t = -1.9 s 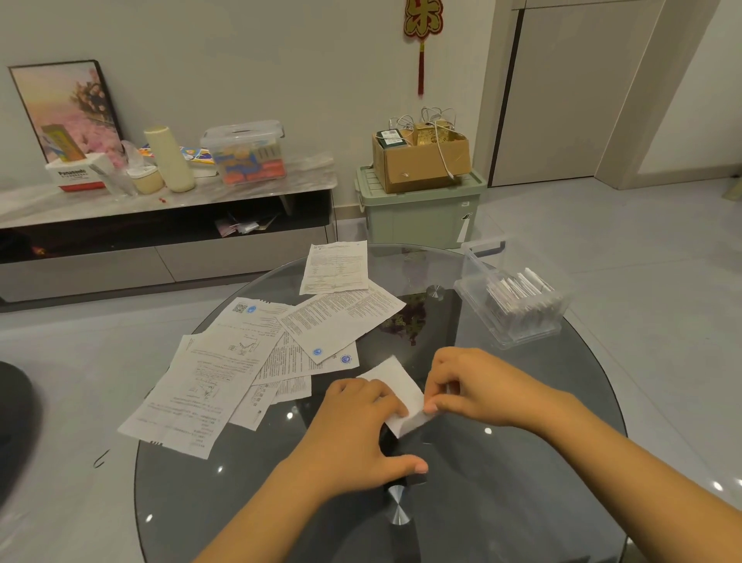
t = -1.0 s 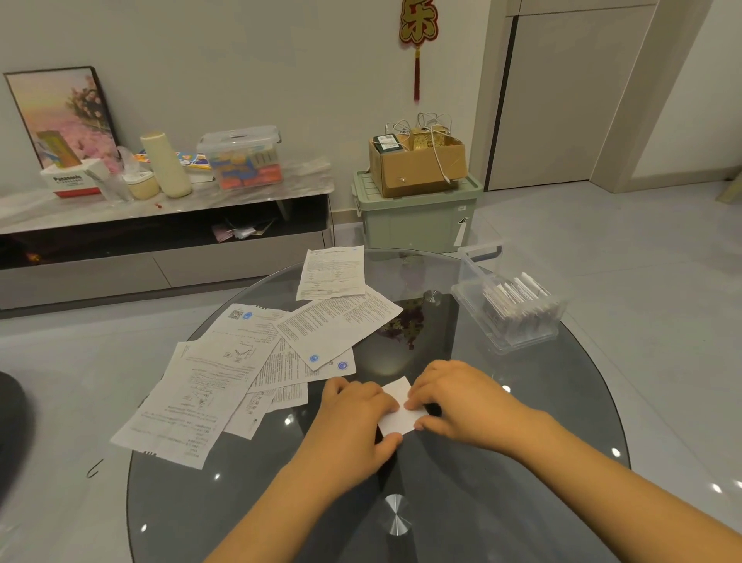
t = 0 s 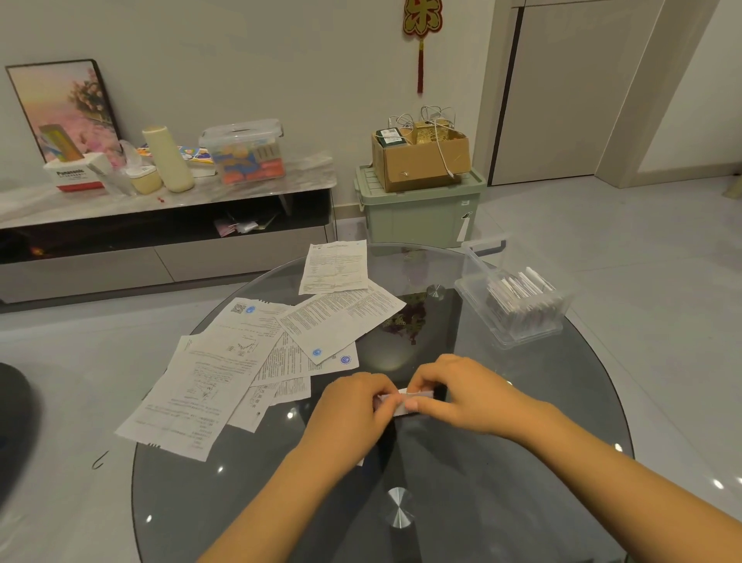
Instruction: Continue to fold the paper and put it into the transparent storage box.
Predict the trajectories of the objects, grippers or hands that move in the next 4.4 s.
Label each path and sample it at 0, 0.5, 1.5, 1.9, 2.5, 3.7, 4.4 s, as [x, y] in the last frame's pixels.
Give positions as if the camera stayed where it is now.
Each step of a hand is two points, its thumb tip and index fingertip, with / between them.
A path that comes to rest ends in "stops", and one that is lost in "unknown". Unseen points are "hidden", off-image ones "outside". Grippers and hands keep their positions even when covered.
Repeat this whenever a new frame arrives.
white folded paper: [402, 402] [397, 401] [471, 320] [512, 266] [551, 262] hidden hidden
left hand: [399, 391]/[402, 394] [407, 396]/[402, 386] [454, 312]/[455, 305] [496, 259]/[496, 251] [537, 279]/[544, 285] [533, 273]/[554, 259] [357, 395]/[371, 361]
right hand: [403, 400]/[404, 396] [399, 392]/[390, 377] [479, 317]/[480, 324] [526, 266]/[521, 263] [571, 263]/[563, 265] [580, 268]/[565, 264] [408, 358]/[394, 338]

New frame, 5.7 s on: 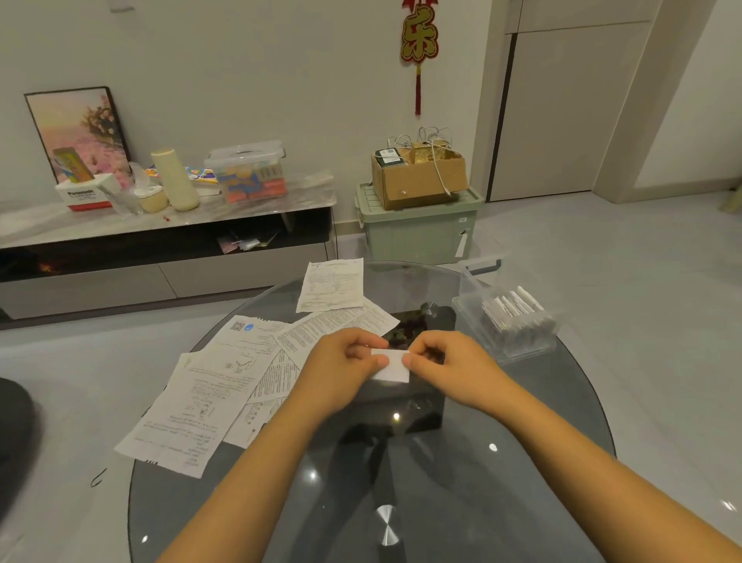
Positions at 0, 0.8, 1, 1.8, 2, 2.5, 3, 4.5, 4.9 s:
small folded white paper slip: [391, 364] [492, 296] [497, 299] [545, 289] [543, 293] [548, 285] hidden hidden hidden
printed leaflet with blue round logo: [325, 330] [325, 330] [325, 330] [325, 330] [325, 330] [325, 330] [325, 330] [325, 330] [337, 342]
left hand: [384, 355]/[388, 343] [489, 281]/[496, 288] [506, 278]/[512, 280] [535, 299]/[540, 303] [530, 296]/[529, 305] [532, 297]/[540, 295] [530, 297]/[527, 306] [330, 380]/[336, 347] [330, 392]/[329, 367]
right hand: [403, 355]/[406, 365] [493, 292]/[495, 291] [495, 286]/[505, 278] [558, 281]/[558, 289] [559, 284]/[555, 291] [562, 276]/[563, 286] [554, 293]/[549, 300] [402, 342]/[388, 323] [390, 360]/[377, 340]

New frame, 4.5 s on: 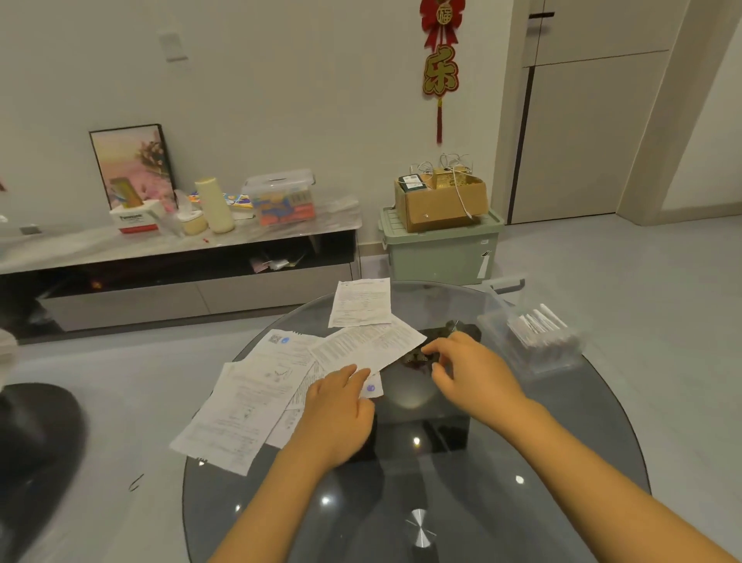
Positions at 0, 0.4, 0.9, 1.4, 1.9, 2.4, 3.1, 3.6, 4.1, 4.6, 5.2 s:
printed leaflet with blue round logo: [369, 345] [368, 355] [399, 372] [390, 385] [398, 397] [388, 407] [402, 403] [394, 397] [387, 392] [390, 409] [401, 406]
left hand: [364, 389]/[368, 359] [362, 402]/[360, 379] [405, 422]/[400, 381] [397, 442]/[400, 396] [389, 441]/[393, 423] [372, 382]/[370, 391] [400, 423]/[398, 400] [403, 409]/[398, 417] [382, 403]/[373, 357] [391, 416]/[389, 389] [402, 408]/[394, 381]
right hand: [431, 355]/[417, 338] [419, 372]/[406, 354] [400, 432]/[397, 388] [403, 438]/[395, 399] [405, 424]/[409, 422] [397, 407]/[400, 399] [424, 404]/[413, 385] [419, 383]/[403, 378] [403, 396]/[386, 362] [399, 430]/[391, 408] [404, 399]/[393, 374]

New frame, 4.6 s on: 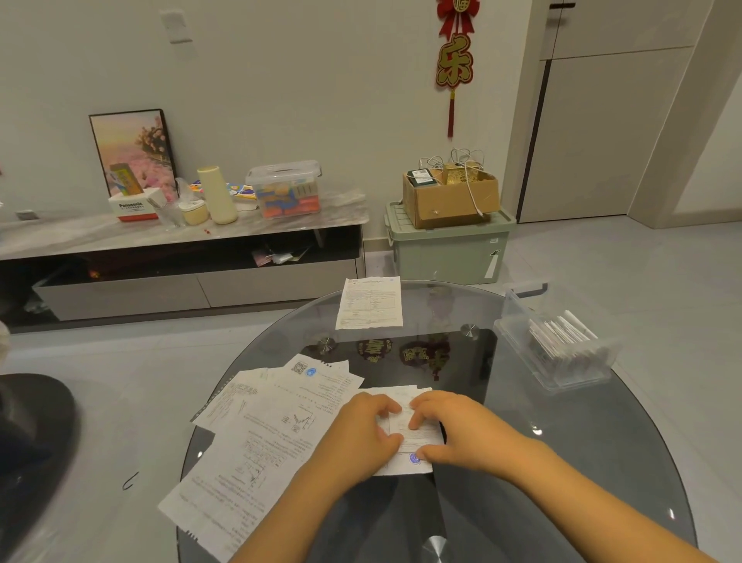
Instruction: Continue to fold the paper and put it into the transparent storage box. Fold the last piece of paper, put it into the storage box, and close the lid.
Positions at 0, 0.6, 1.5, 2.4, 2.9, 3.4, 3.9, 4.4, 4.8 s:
printed leaflet with blue round logo: [402, 420] [414, 416] [478, 373] [599, 297] [597, 307] [586, 315] [585, 332] hidden hidden
left hand: [404, 428]/[402, 399] [416, 420]/[408, 391] [466, 349]/[471, 352] [579, 317]/[589, 318] [582, 323]/[580, 334] [585, 321]/[575, 335] [579, 325]/[591, 319] [576, 316]/[593, 306] [508, 341]/[522, 320]
right hand: [413, 445]/[404, 419] [418, 410]/[407, 382] [494, 348]/[485, 352] [622, 303]/[617, 310] [619, 310]/[611, 305] [618, 315]/[604, 317] [608, 320]/[601, 325] [622, 317]/[602, 311] [549, 325]/[539, 311]

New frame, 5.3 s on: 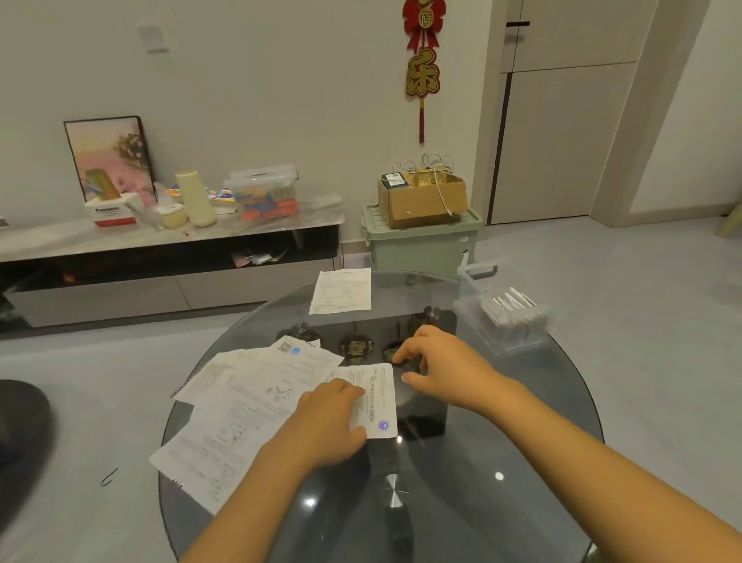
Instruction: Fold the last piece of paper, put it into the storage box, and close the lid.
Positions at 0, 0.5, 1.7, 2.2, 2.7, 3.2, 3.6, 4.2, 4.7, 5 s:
long printed leaflet with QR code: [246, 424] [246, 424] [369, 372] [393, 374] [357, 378] [368, 380] [372, 376] [381, 399] [379, 388] [361, 391]
printed leaflet with purple round logo: [369, 400] [390, 445] [375, 483] stops
left hand: [369, 426]/[369, 382] [386, 454]/[403, 415] [353, 416]/[368, 407] [370, 400]/[382, 397] [337, 407]/[301, 351] [360, 437]/[366, 402] [349, 404]/[347, 415] [352, 415]/[343, 371] [371, 415]/[362, 387] [343, 416]/[331, 368]
right hand: [396, 373]/[388, 358] [407, 467]/[384, 413] [409, 374]/[411, 375] [388, 373]/[387, 353] [374, 411]/[358, 356] [382, 432]/[363, 391] [378, 402]/[378, 409] [394, 409]/[387, 390] [368, 370]/[359, 370] [363, 391]/[347, 385]

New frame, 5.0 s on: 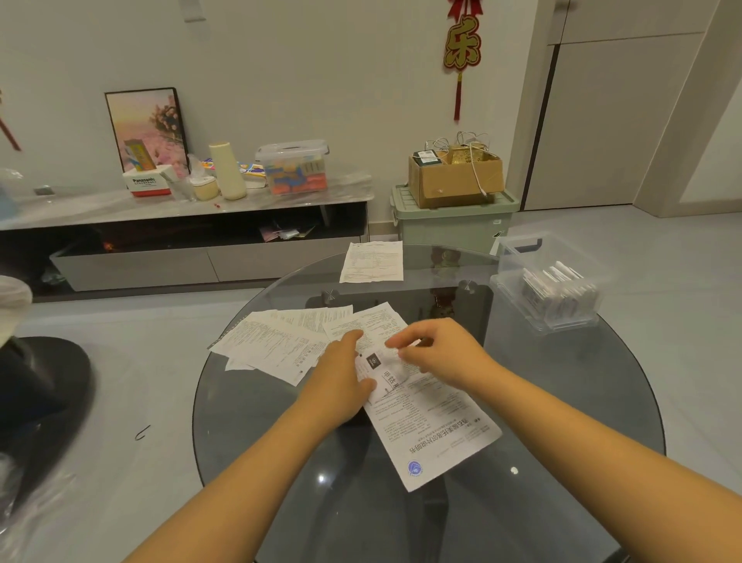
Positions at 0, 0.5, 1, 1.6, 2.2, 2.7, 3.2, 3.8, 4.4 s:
long printed leaflet with QR code: [383, 368] [384, 381] [374, 364] [393, 353] [483, 265] [588, 229] [592, 249] [575, 274] hidden
left hand: [375, 376]/[364, 328] [385, 377]/[376, 375] [364, 365]/[360, 352] [394, 348]/[383, 343] [485, 270]/[485, 266] [570, 238]/[572, 246] [581, 262]/[589, 274] [570, 265]/[574, 275] [569, 268]/[585, 268]
right hand: [398, 352]/[381, 344] [391, 377]/[376, 365] [381, 352]/[379, 335] [401, 330]/[404, 334] [498, 269]/[494, 273] [599, 235]/[597, 241] [609, 255]/[603, 255] [601, 262]/[597, 269] [601, 265]/[586, 260]

